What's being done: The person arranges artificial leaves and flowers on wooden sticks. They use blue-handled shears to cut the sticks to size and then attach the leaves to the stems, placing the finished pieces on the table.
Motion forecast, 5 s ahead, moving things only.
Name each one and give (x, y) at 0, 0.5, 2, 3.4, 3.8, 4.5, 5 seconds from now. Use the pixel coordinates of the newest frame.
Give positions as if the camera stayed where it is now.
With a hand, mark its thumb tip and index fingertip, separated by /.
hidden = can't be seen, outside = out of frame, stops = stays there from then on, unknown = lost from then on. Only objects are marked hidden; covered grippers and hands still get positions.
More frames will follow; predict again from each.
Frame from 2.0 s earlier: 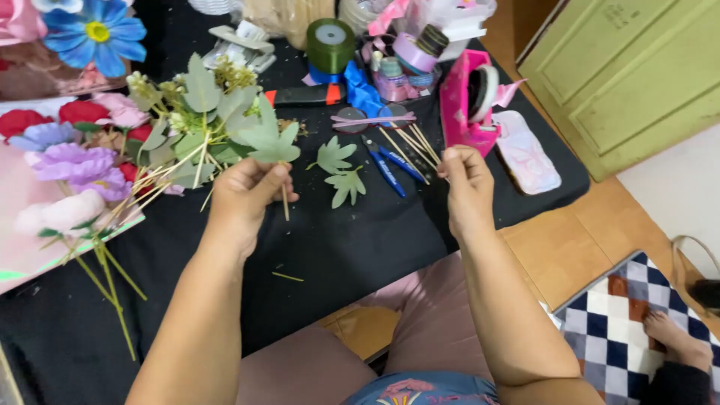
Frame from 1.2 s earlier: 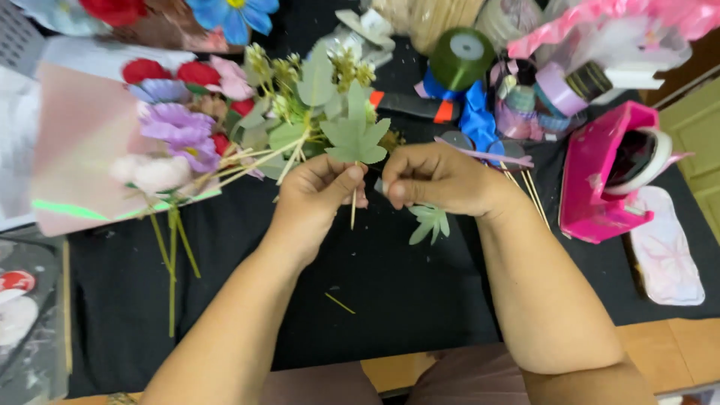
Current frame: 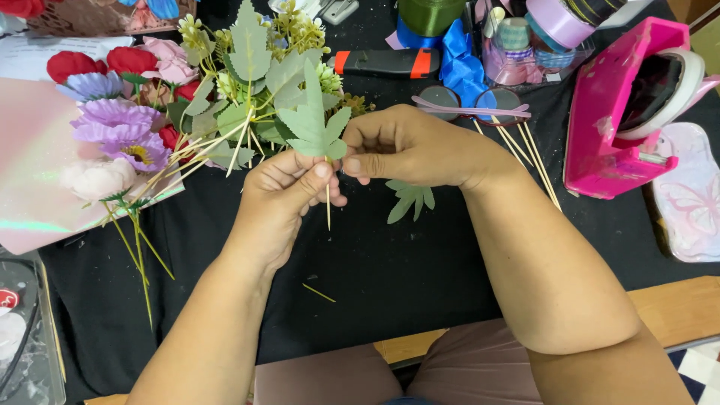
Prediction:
green artificial leaf on a wooden stick: (319, 139) (317, 142) (326, 137) (320, 127) (312, 132) (317, 138) (298, 129)
left hand: (329, 163)/(336, 167) (327, 163)/(334, 165) (329, 164)/(330, 166) (316, 158)/(317, 158) (317, 160)/(318, 160) (324, 167)/(329, 170) (312, 158)/(315, 158)
right hand: (337, 165)/(347, 176) (337, 160)/(339, 157) (338, 160)/(326, 128) (321, 146)/(321, 152) (325, 160)/(308, 152) (329, 167)/(315, 159) (332, 168)/(309, 123)

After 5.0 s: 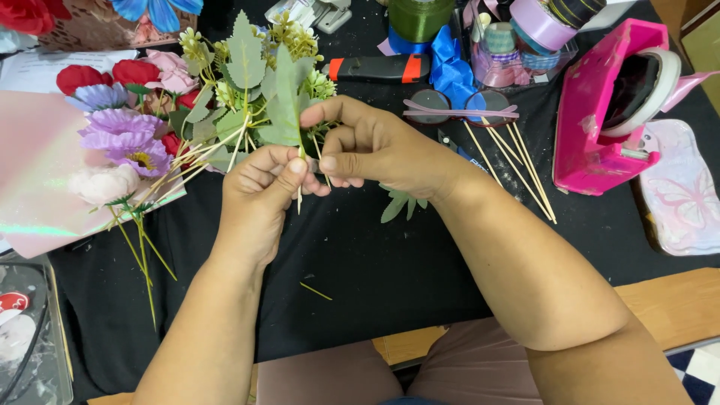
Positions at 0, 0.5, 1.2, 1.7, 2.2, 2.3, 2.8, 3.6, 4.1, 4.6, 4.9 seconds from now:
green artificial leaf on a wooden stick: (291, 130) (317, 139) (320, 130) (303, 139) (312, 148) (316, 145) (317, 139) (318, 136) (319, 146) (317, 157) (322, 152)
left hand: (306, 158)/(309, 159) (317, 164)/(317, 168) (319, 164)/(322, 161) (305, 164)/(309, 169) (315, 175)/(320, 179) (314, 172)/(321, 177) (313, 162)/(320, 174) (304, 157)/(319, 165) (309, 162)/(320, 176) (314, 164)/(321, 174) (315, 171)/(323, 184)
right hand: (323, 166)/(302, 125) (319, 167)/(314, 148) (321, 153)/(320, 158) (314, 166)/(305, 164) (317, 175)/(310, 169) (311, 176)/(308, 171) (314, 164)/(316, 162) (313, 155)/(314, 156) (311, 159)/(317, 159) (314, 162)/(316, 165) (318, 170)/(331, 174)

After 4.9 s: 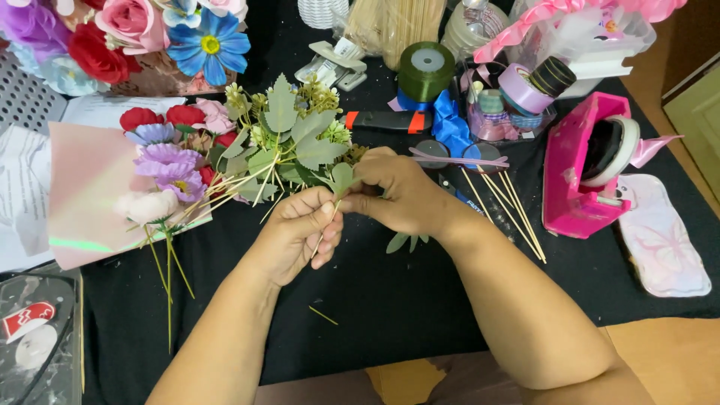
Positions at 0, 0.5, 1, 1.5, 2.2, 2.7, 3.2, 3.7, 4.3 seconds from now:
green artificial leaf on a wooden stick: (341, 187) (344, 173) (335, 176) (333, 185) (353, 172) (341, 166) (340, 164) (348, 177) (344, 167)
left hand: (333, 203)/(339, 214) (341, 201)/(339, 199) (333, 196)/(341, 205) (341, 208)/(346, 215) (337, 201)/(336, 202) (329, 195)/(333, 198) (333, 196)/(337, 199) (338, 207)/(343, 219) (337, 200)/(348, 207)
right hand: (338, 201)/(348, 205) (342, 190)/(349, 195) (342, 195)/(342, 193) (337, 204)/(337, 201) (343, 195)/(334, 176) (335, 188)/(322, 168) (335, 195)/(326, 173) (330, 209)/(325, 192) (336, 196)/(344, 196)

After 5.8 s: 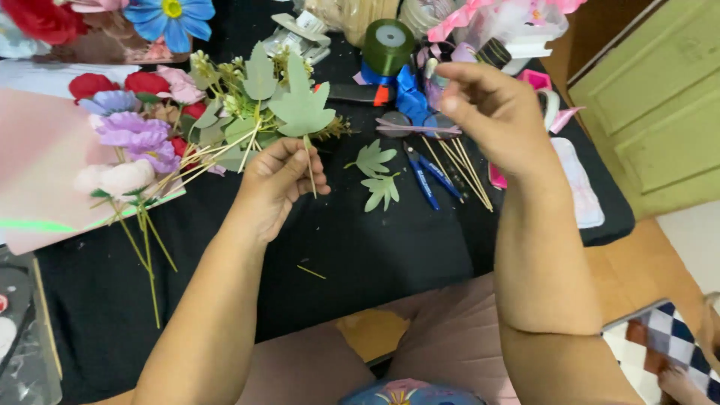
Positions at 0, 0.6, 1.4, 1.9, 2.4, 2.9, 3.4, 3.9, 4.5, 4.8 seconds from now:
green artificial leaf on a wooden stick: (303, 115) (321, 131) (322, 134) (323, 137) (325, 139) (327, 137) (327, 126) (271, 98) (288, 109) (296, 113)
left hand: (306, 154)/(312, 158) (316, 164)/(324, 164) (317, 166)/(324, 169) (318, 169)/(325, 173) (319, 171)/(327, 173) (323, 170)/(329, 168) (323, 160)/(331, 161) (280, 135)/(292, 136) (295, 141)/(304, 143) (298, 145)/(308, 147)
right hand: (442, 103)/(441, 71) (542, 137)/(541, 150) (551, 146)/(543, 152) (540, 152)/(535, 177) (534, 159)/(535, 174) (531, 162)/(535, 176) (436, 152)/(427, 170) (319, 138)/(323, 154) (329, 144)/(339, 162) (325, 140)/(333, 157)

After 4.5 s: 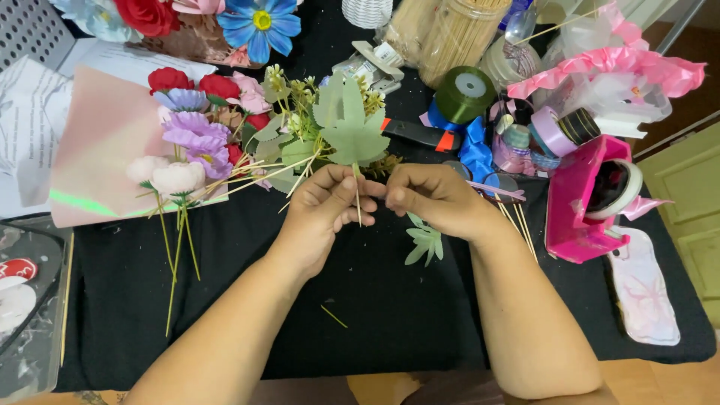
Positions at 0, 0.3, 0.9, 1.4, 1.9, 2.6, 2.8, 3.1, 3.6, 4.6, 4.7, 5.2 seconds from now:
green artificial leaf on a wooden stick: (354, 144) (361, 149) (348, 143) (353, 141) (387, 158) (389, 163) (390, 163) (392, 170) (393, 177) (391, 174) (390, 174) (384, 177)
left hand: (353, 177)/(362, 181) (356, 183)/(365, 185) (353, 178)/(360, 181) (352, 176)/(358, 177) (370, 191)/(374, 191) (375, 196)/(377, 195) (373, 195)/(377, 197) (371, 196)/(377, 200) (378, 204)/(381, 209) (378, 200)/(383, 201) (373, 198)/(380, 203) (371, 200)/(375, 212)
right hand: (389, 190)/(394, 210) (385, 182)/(388, 200) (394, 192)/(389, 146) (394, 193)/(394, 192) (379, 190)/(386, 188) (376, 188)/(386, 190) (374, 188)/(384, 192) (368, 196)/(371, 180) (379, 207)/(376, 179) (378, 202)/(379, 196) stops

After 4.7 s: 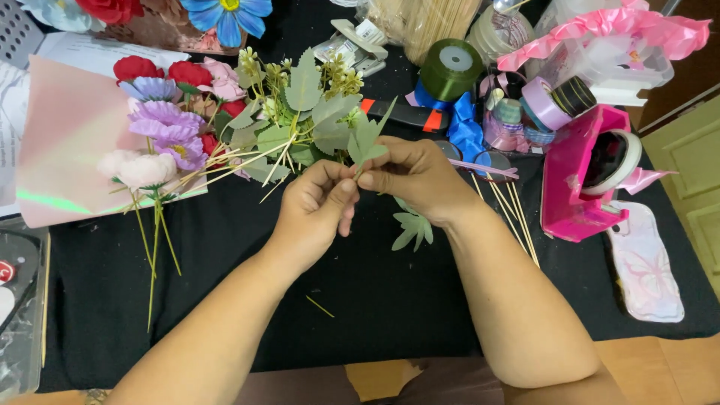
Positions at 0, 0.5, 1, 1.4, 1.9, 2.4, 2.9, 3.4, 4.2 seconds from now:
green artificial leaf on a wooden stick: (366, 152) (359, 155) (360, 145) (383, 139) (376, 141) (380, 148) (367, 144) stops
left hand: (350, 179)/(358, 185) (347, 181)/(352, 194) (353, 180)/(360, 191) (356, 184)/(354, 179) (345, 182)/(354, 185) (348, 185)/(360, 191) (353, 190)/(366, 199) (346, 182)/(360, 187) (355, 191)/(368, 203)
right hand: (354, 180)/(351, 173) (357, 179)/(354, 176) (351, 178)/(348, 173) (356, 161)/(359, 158) (357, 173)/(353, 157) (357, 178)/(353, 158) (356, 183)/(357, 179) (353, 176)/(358, 143) (352, 189)/(361, 156)

